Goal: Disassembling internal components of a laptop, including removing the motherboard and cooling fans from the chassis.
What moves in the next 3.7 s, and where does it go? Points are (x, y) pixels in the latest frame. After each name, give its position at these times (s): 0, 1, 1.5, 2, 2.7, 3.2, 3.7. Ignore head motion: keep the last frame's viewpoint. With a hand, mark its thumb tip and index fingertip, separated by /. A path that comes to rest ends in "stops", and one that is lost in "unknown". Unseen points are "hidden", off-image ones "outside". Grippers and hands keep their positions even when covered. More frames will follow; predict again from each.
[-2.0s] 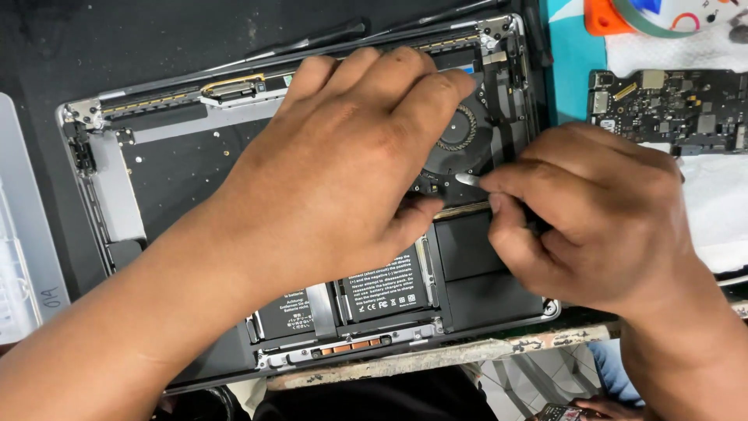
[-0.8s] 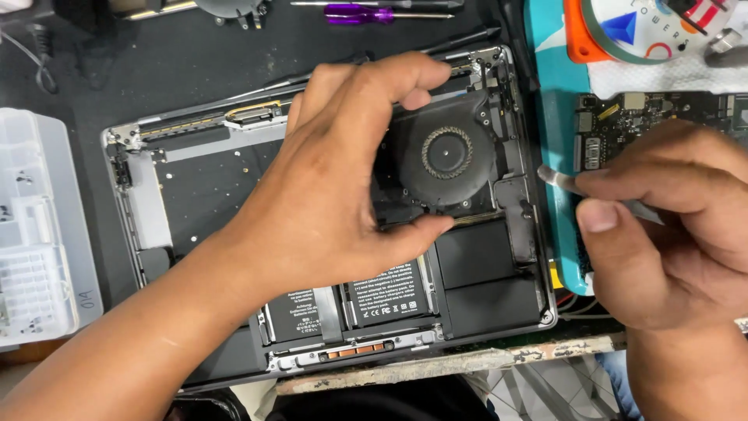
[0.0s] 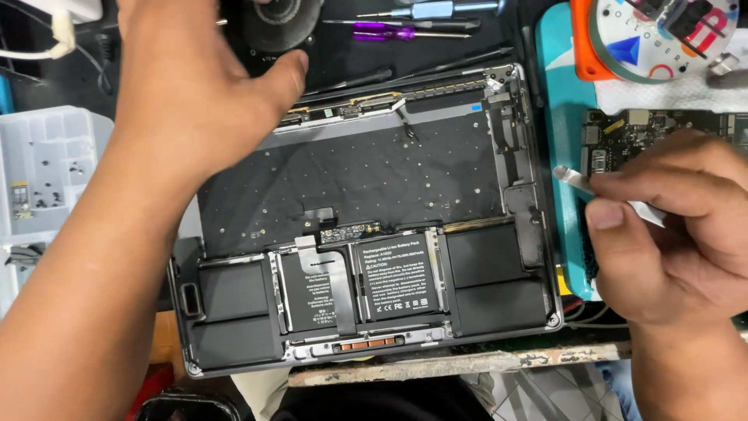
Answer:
black laptop cooling fan: (276, 14) outside stops
flat metal pry tool: (594, 187) (624, 109) (461, 65) (362, 39) (346, 44) (346, 44) (352, 42)
left hand: (297, 56)/(254, 15) (276, 130)/(281, 67) unknown
right hand: (602, 198)/(608, 181) (630, 120)/(650, 100) unknown

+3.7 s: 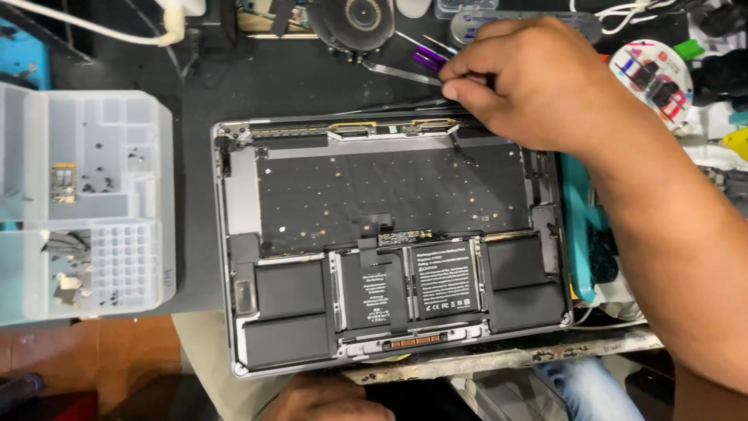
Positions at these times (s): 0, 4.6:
flat metal pry tool: (406, 75) (590, 215)
left hand: outside/(394, 412) (395, 276)/(403, 240)
right hand: (452, 86)/(447, 77) (597, 223)/(592, 212)

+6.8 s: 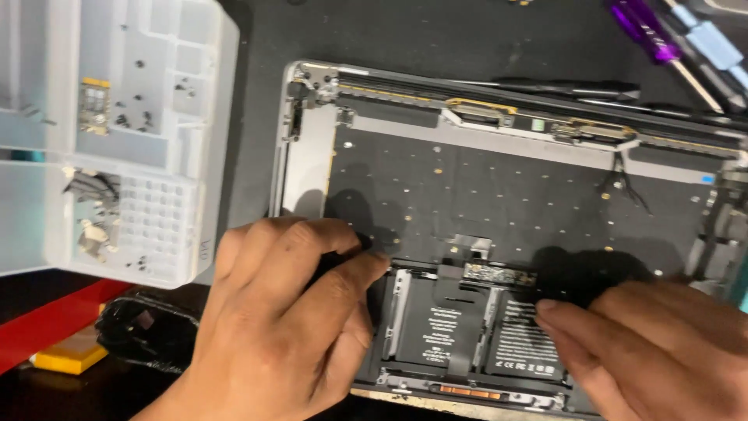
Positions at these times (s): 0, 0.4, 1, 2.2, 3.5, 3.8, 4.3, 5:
flat metal pry tool: hidden (682, 295) (628, 38) (595, 37) stops
black precision screwdriver with silver shaft: (552, 89) (552, 89) (552, 89) (569, 70) (633, 299) (618, 282) (607, 343) (599, 382)
left hand: (356, 285)/(384, 258) (446, 322)/(445, 250) (439, 319)/(435, 312) (327, 327)/(324, 311) (331, 296)/(327, 282) (331, 296)/(328, 282) (334, 300)/(332, 282) (550, 345)/(531, 320)
right hand: (557, 338)/(550, 309) (655, 336)/(654, 264) (626, 39)/(616, 29) (610, 81)/(615, 46) (598, 316)/(737, 280) (606, 313)/(672, 272) (553, 349)/(664, 378) (596, 359)/(639, 367)

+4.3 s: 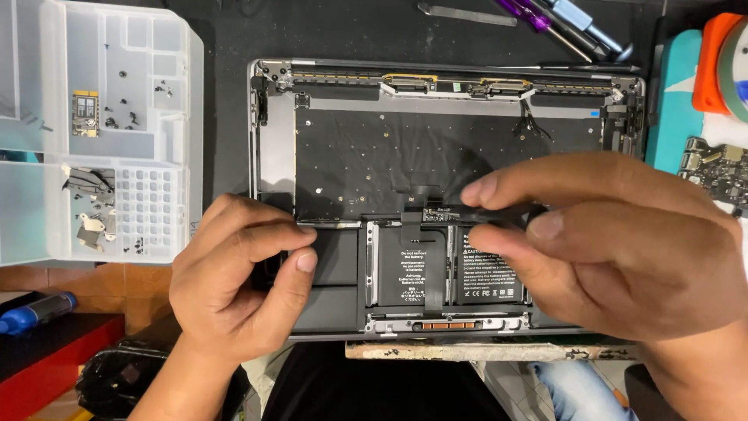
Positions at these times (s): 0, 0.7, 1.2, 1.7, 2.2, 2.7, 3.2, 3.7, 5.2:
black precision screwdriver with silver shaft: (503, 215) (491, 230) (533, 244) (438, 29) (424, 49) stops
black precision screwdriver: (573, 33) (573, 33) (573, 33) (573, 33) (593, 20) (525, 205) (507, 204) (497, 230) (514, 217)
left hand: (309, 251)/(307, 239) (474, 238)/(465, 232) (484, 240)/(493, 198) (353, 67)/(384, 54) (456, 51)/(460, 21) (485, 226)/(488, 210) (468, 226)/(466, 216) (475, 246)/(456, 241) (425, 225)/(443, 206)
right hand: (484, 252)/(548, 236) (501, 234)/(526, 227) (540, 252)/(591, 223) (595, 44)/(598, 38) (606, 43)/(622, 18) (515, 227)/(572, 198) (499, 227)/(547, 197) (470, 246)/(517, 240) (491, 232)/(551, 213)

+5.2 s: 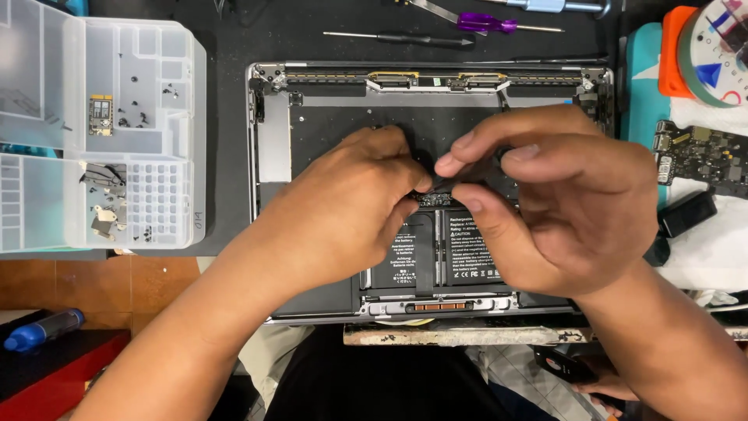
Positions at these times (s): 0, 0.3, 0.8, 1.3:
black precision screwdriver: (477, 171) (540, 172) (527, 165) hidden
left hand: (412, 205)/(429, 187) (422, 202)/(418, 201) (415, 202)/(410, 199) (410, 207)/(409, 200)
right hand: (465, 197)/(509, 166) (528, 177)/(649, 160) (513, 185)/(595, 164) (473, 218)/(550, 214)

